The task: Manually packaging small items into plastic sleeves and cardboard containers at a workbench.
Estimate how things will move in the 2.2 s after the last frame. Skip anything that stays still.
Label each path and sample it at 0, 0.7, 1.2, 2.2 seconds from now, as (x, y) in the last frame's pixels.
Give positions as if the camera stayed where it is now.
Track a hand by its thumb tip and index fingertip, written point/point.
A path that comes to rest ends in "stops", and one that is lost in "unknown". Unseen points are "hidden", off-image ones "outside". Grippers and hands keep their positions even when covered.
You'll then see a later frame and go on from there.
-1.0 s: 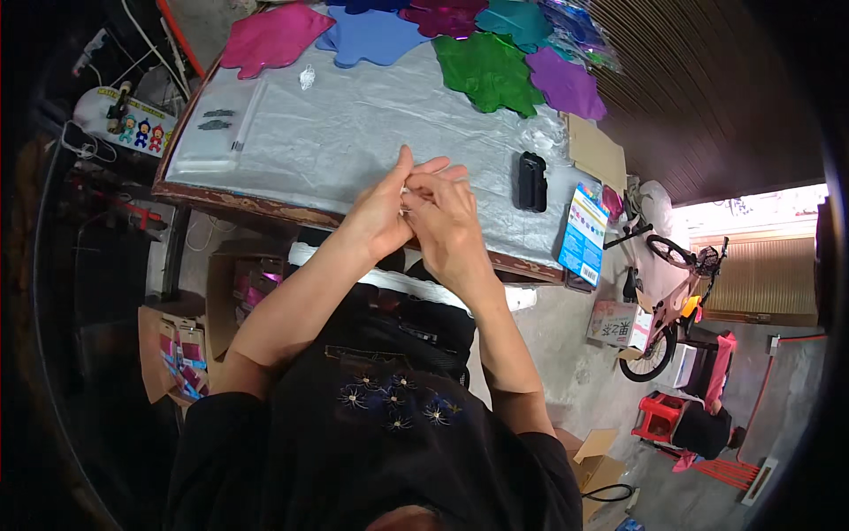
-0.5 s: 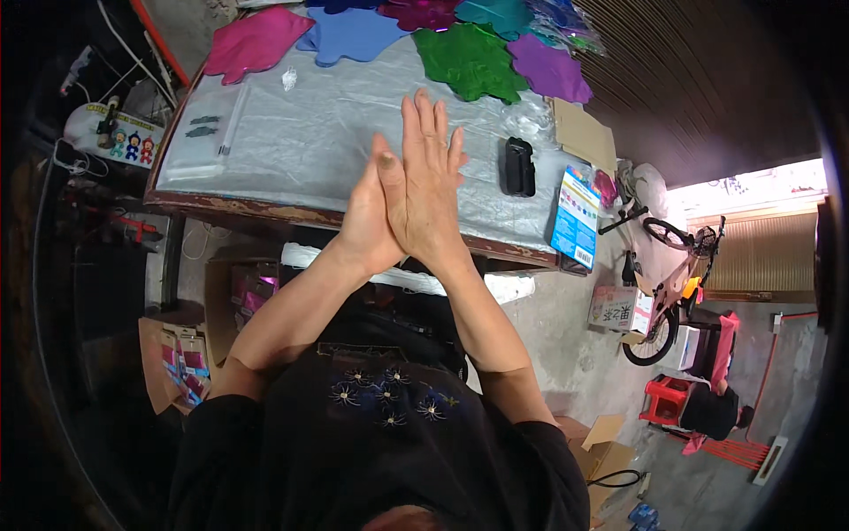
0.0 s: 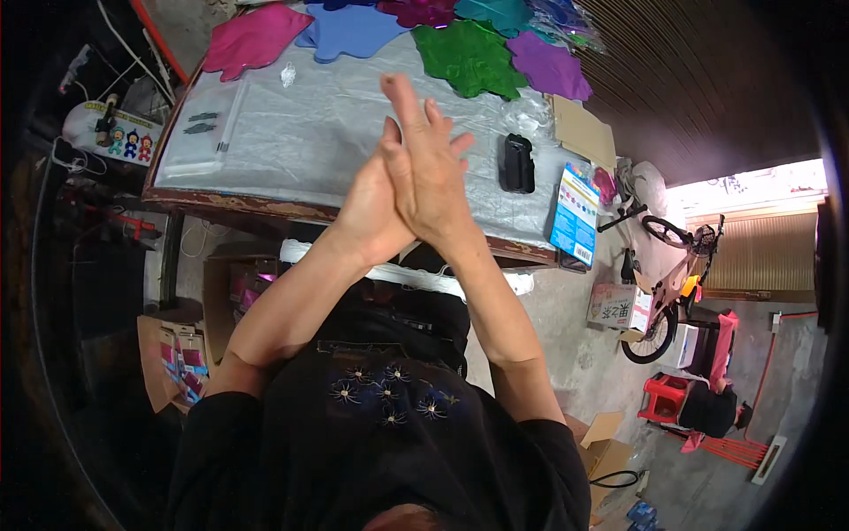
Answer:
left hand: (382, 123)/(446, 120) (378, 119)/(445, 119) (397, 145)/(448, 140) (295, 71)/(297, 65)
right hand: (367, 157)/(385, 83) (400, 172)/(391, 116) (394, 167)/(401, 104) (495, 148)/(495, 136)

